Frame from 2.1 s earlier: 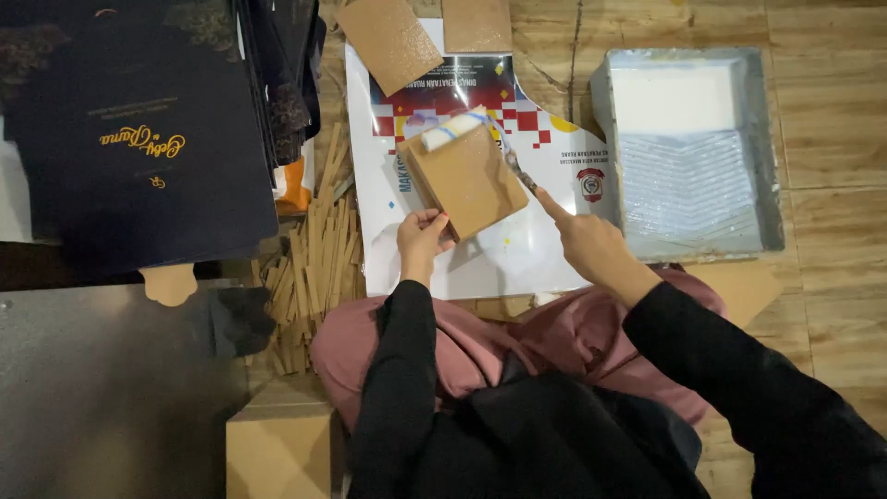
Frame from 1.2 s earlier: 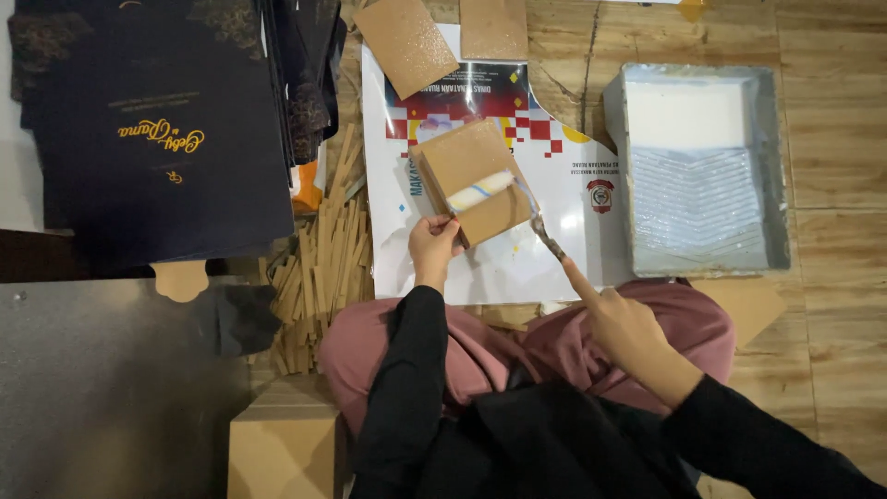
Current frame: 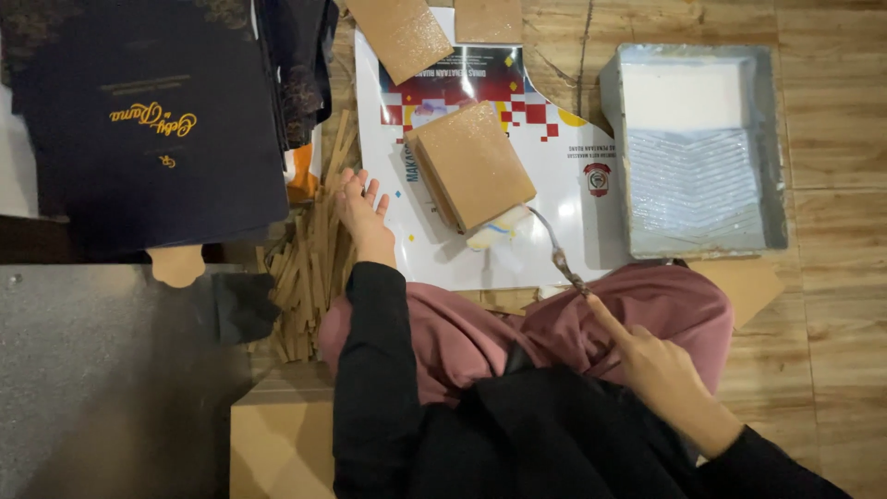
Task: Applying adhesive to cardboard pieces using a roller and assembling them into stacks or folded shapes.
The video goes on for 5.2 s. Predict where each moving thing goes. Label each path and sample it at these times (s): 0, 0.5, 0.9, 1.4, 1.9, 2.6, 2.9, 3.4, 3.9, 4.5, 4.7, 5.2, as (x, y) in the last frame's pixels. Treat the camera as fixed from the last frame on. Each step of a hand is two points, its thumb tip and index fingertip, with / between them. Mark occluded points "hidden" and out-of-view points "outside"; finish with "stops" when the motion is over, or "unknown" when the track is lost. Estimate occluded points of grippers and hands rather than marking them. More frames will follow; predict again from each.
paint roller with blue handle: (571, 276) (544, 243) (599, 277) (567, 211) (560, 180) (580, 229) (584, 247) (586, 248) (498, 161) (576, 262) (655, 233) (720, 223)
left hand: (353, 185)/(351, 170) (357, 177)/(350, 169) (358, 174)/(352, 168) (435, 189)/(434, 186) (445, 201)/(441, 198) (441, 198)/(437, 198) (442, 199)/(436, 199) (395, 170)/(402, 175) (334, 179)/(366, 167) (341, 172)/(377, 164) (375, 171)/(406, 169) (431, 180)/(440, 181)
right hand: (630, 355)/(597, 298) (597, 308)/(561, 260) (652, 350)/(627, 295) (603, 269)/(576, 227) (606, 243)/(574, 197) (632, 290)/(600, 245) (637, 314)/(604, 270) (638, 309)/(607, 269) (555, 210)/(520, 175) (650, 323)/(600, 281) (716, 315)/(692, 262) (738, 250)/(740, 249)

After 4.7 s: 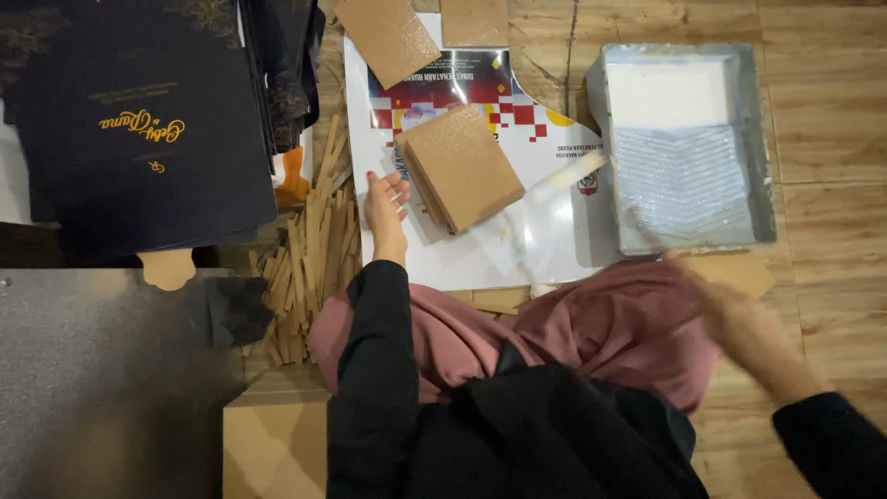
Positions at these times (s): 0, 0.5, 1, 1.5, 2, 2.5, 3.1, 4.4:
paint roller with blue handle: (647, 233) (713, 222) (717, 216) (717, 216) (717, 216) (717, 216) (732, 217) (766, 209)
brown cardboard rectangle: (464, 166) (464, 166) (465, 157) (471, 152) (538, 44) (559, 9) stops
left hand: (369, 177)/(400, 174) (424, 185)/(434, 186) (427, 181)/(434, 183) (431, 177)/(436, 177) (411, 160)/(425, 157) (406, 155)/(426, 149) (415, 169)/(430, 165) (413, 171)/(425, 169)
right hand: (710, 313)/(685, 261) (731, 249)/(733, 247) (521, 164)/(517, 163) (533, 169)/(526, 152) (590, 92)/(592, 73) (709, 85)/(718, 67) (726, 252)/(755, 247) (753, 243)/(751, 209)

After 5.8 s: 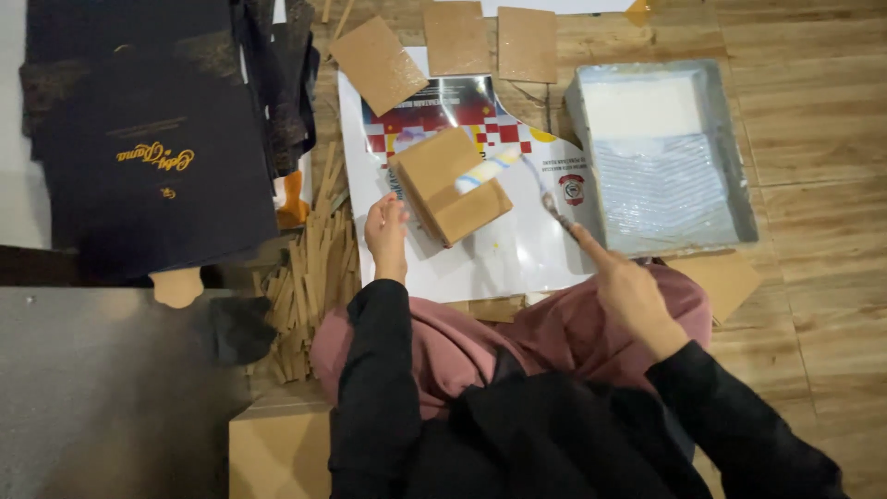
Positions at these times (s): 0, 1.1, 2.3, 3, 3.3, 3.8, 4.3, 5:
paint roller with blue handle: (563, 220) (512, 200) (466, 192) (555, 280) (519, 243) (516, 183) (548, 214) (559, 249)
left hand: (396, 202)/(393, 195) (374, 200)/(378, 191) (362, 202)/(368, 194) (345, 208)/(352, 194) (346, 209)/(353, 194) stops
right hand: (606, 272)/(577, 228) (562, 246)/(529, 208) (516, 232)/(487, 201) (615, 340)/(577, 297) (569, 300)/(530, 253) (565, 236)/(531, 195) (593, 265)/(559, 226) (617, 309)/(579, 266)

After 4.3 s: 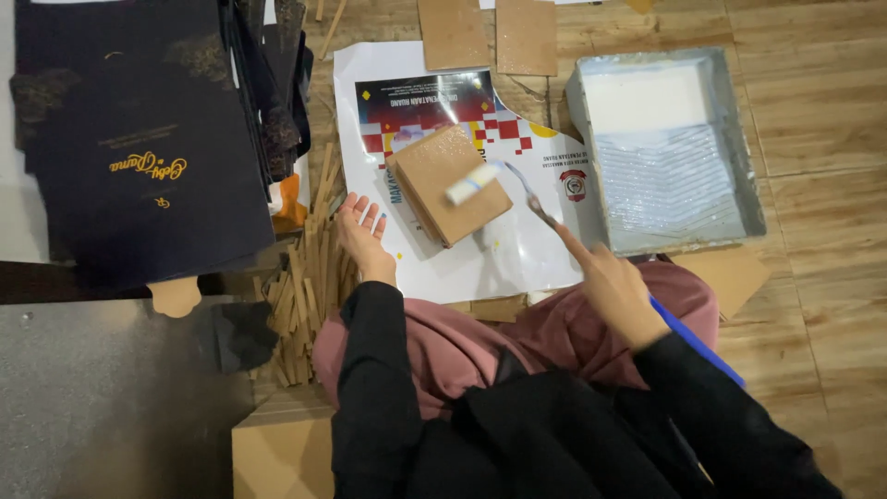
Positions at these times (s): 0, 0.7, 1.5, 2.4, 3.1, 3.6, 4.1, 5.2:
paint roller with blue handle: (547, 219) (559, 255) (715, 233) (719, 232) (719, 232) (719, 232) (719, 232) (722, 249)
brown cardboard rectangle: (452, 183) (452, 183) (453, 188) (453, 187) (457, 177) (450, 26) (455, 39) (455, 39)
left hand: (344, 208)/(351, 193) (346, 208)/(355, 194) (427, 224)/(430, 218) (436, 225)/(427, 218) (416, 215)/(416, 203) (365, 193)/(388, 175) (369, 197)/(389, 181) (401, 211)/(404, 206)
right hand: (595, 265)/(559, 226) (619, 311)/(580, 267) (730, 262)/(738, 249) (513, 204)/(499, 197) (513, 211)/(508, 191) (529, 81)/(543, 66) (687, 202)/(696, 183) (726, 291)/(720, 255)

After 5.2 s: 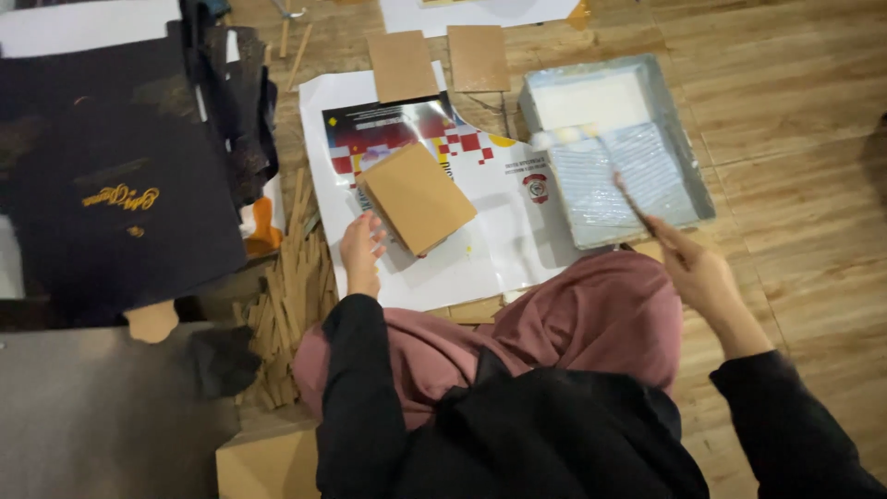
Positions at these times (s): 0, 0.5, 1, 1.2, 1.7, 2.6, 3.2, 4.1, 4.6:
paint roller with blue handle: (633, 205) (483, 233) (492, 243) (492, 243) (477, 223) (485, 239) (467, 216) (487, 241) (445, 188)
left hand: (365, 219)/(368, 215) (411, 252)/(408, 257) (402, 253)/(401, 256) (403, 248)/(402, 254) (401, 249)/(404, 253) (404, 249)/(405, 258) (402, 247)/(406, 250) stops
right hand: (665, 252)/(655, 220) (534, 275)/(503, 241) (538, 293)/(511, 256) (534, 297)/(508, 255) (517, 272)/(489, 232) (525, 290)/(498, 253) (508, 263)/(479, 225) (530, 294)/(506, 252) (484, 227)/(460, 196)

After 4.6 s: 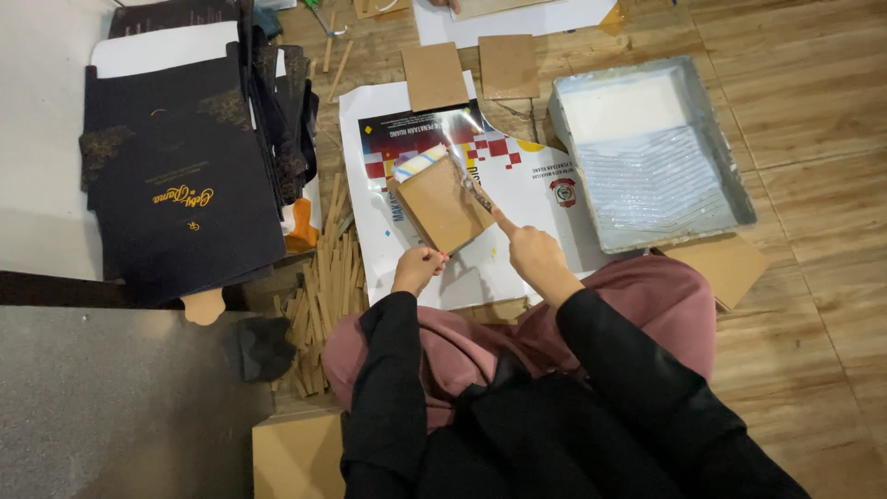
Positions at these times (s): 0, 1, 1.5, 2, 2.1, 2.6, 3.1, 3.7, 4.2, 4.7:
paint roller with blue handle: (482, 200) (556, 281) (523, 237) (488, 225) (496, 248) (466, 215) (526, 281) (543, 294) (529, 265) (550, 291)
left hand: (442, 258)/(444, 262) (400, 235)/(400, 238) (391, 227)/(392, 230) (356, 230)/(366, 222) (343, 232)/(349, 225) (325, 242)/(343, 227) (325, 242)/(344, 228) (322, 239)/(345, 229) (359, 231)/(368, 223) (360, 234)/(372, 225)
right hand: (521, 240)/(498, 210) (604, 331)/(578, 295) (567, 286)/(538, 249) (534, 271)/(506, 238) (550, 293)/(515, 259) (509, 258)/(481, 226) (578, 333)/(548, 296) (601, 350)/(570, 312) (568, 312)/(545, 277) (605, 345)/(576, 307)

